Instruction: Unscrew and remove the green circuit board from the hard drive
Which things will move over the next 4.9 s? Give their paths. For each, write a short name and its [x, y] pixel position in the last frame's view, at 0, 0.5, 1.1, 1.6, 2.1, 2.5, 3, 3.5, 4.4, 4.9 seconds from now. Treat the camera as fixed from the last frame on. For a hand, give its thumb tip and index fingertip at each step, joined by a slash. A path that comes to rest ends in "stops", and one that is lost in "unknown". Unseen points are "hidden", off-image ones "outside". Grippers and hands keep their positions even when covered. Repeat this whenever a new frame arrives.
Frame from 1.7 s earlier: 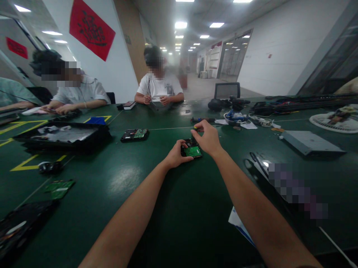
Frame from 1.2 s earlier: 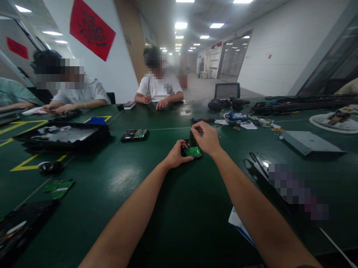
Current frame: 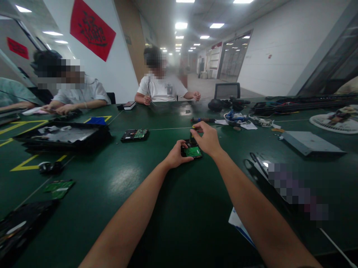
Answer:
yellow and black screwdriver: [192, 135] [192, 135] [191, 135] [193, 135] [193, 134] [193, 135] [192, 135] [194, 131] [212, 134] hidden
left hand: [192, 159]/[187, 141] [192, 159]/[187, 141] [192, 159]/[187, 142] [192, 159]/[186, 142] [192, 159]/[186, 142] [192, 159]/[186, 142] [192, 159]/[186, 142] [192, 159]/[186, 141] [192, 160]/[192, 147] [192, 159]/[192, 147]
right hand: [193, 130]/[193, 128] [193, 130]/[192, 129] [193, 131]/[192, 127] [194, 130]/[194, 127] [194, 130]/[196, 127] [194, 130]/[197, 127] [193, 130]/[194, 127] [190, 134]/[193, 127] [209, 137]/[207, 136] [196, 153]/[201, 157]

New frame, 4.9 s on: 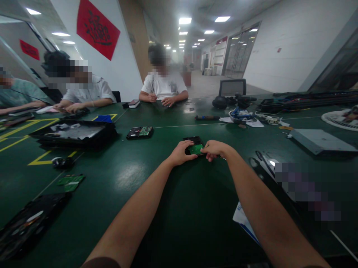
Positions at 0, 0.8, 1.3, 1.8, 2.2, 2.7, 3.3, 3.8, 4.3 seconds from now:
black hard drive with green circuit board: [194, 147] [195, 147] [196, 147] [196, 148] [195, 148] [193, 150] [187, 157] [187, 158] [192, 166]
left hand: [196, 157]/[196, 144] [197, 157]/[196, 145] [197, 157]/[196, 145] [197, 157]/[195, 146] [198, 158]/[196, 146] [196, 161]/[193, 144] [178, 170]/[184, 144] [187, 171]/[181, 149] [186, 180]/[187, 154]
right hand: [200, 151]/[205, 155] [212, 146]/[212, 145] [212, 144]/[214, 147] unknown

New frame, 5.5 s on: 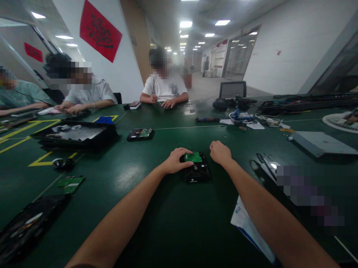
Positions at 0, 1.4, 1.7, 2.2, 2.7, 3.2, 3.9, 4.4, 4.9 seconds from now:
right hand: [212, 147]/[211, 148] [199, 149]/[199, 150] [198, 151]/[198, 152] stops

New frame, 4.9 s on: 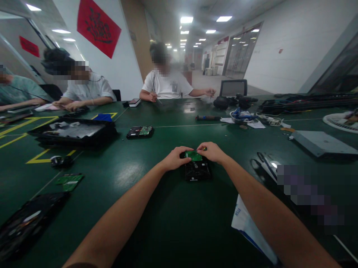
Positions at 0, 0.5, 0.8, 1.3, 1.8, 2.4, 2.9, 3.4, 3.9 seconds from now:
yellow and black screwdriver: [204, 148] [214, 140] [212, 130] [208, 131] [204, 133] [203, 134] stops
right hand: [198, 151]/[197, 152] [209, 140]/[207, 135] [209, 133]/[208, 123] [205, 135]/[205, 123] [201, 137]/[201, 127] [201, 139]/[200, 128] [202, 139]/[200, 129] [202, 140]/[200, 129] [201, 141]/[197, 131]

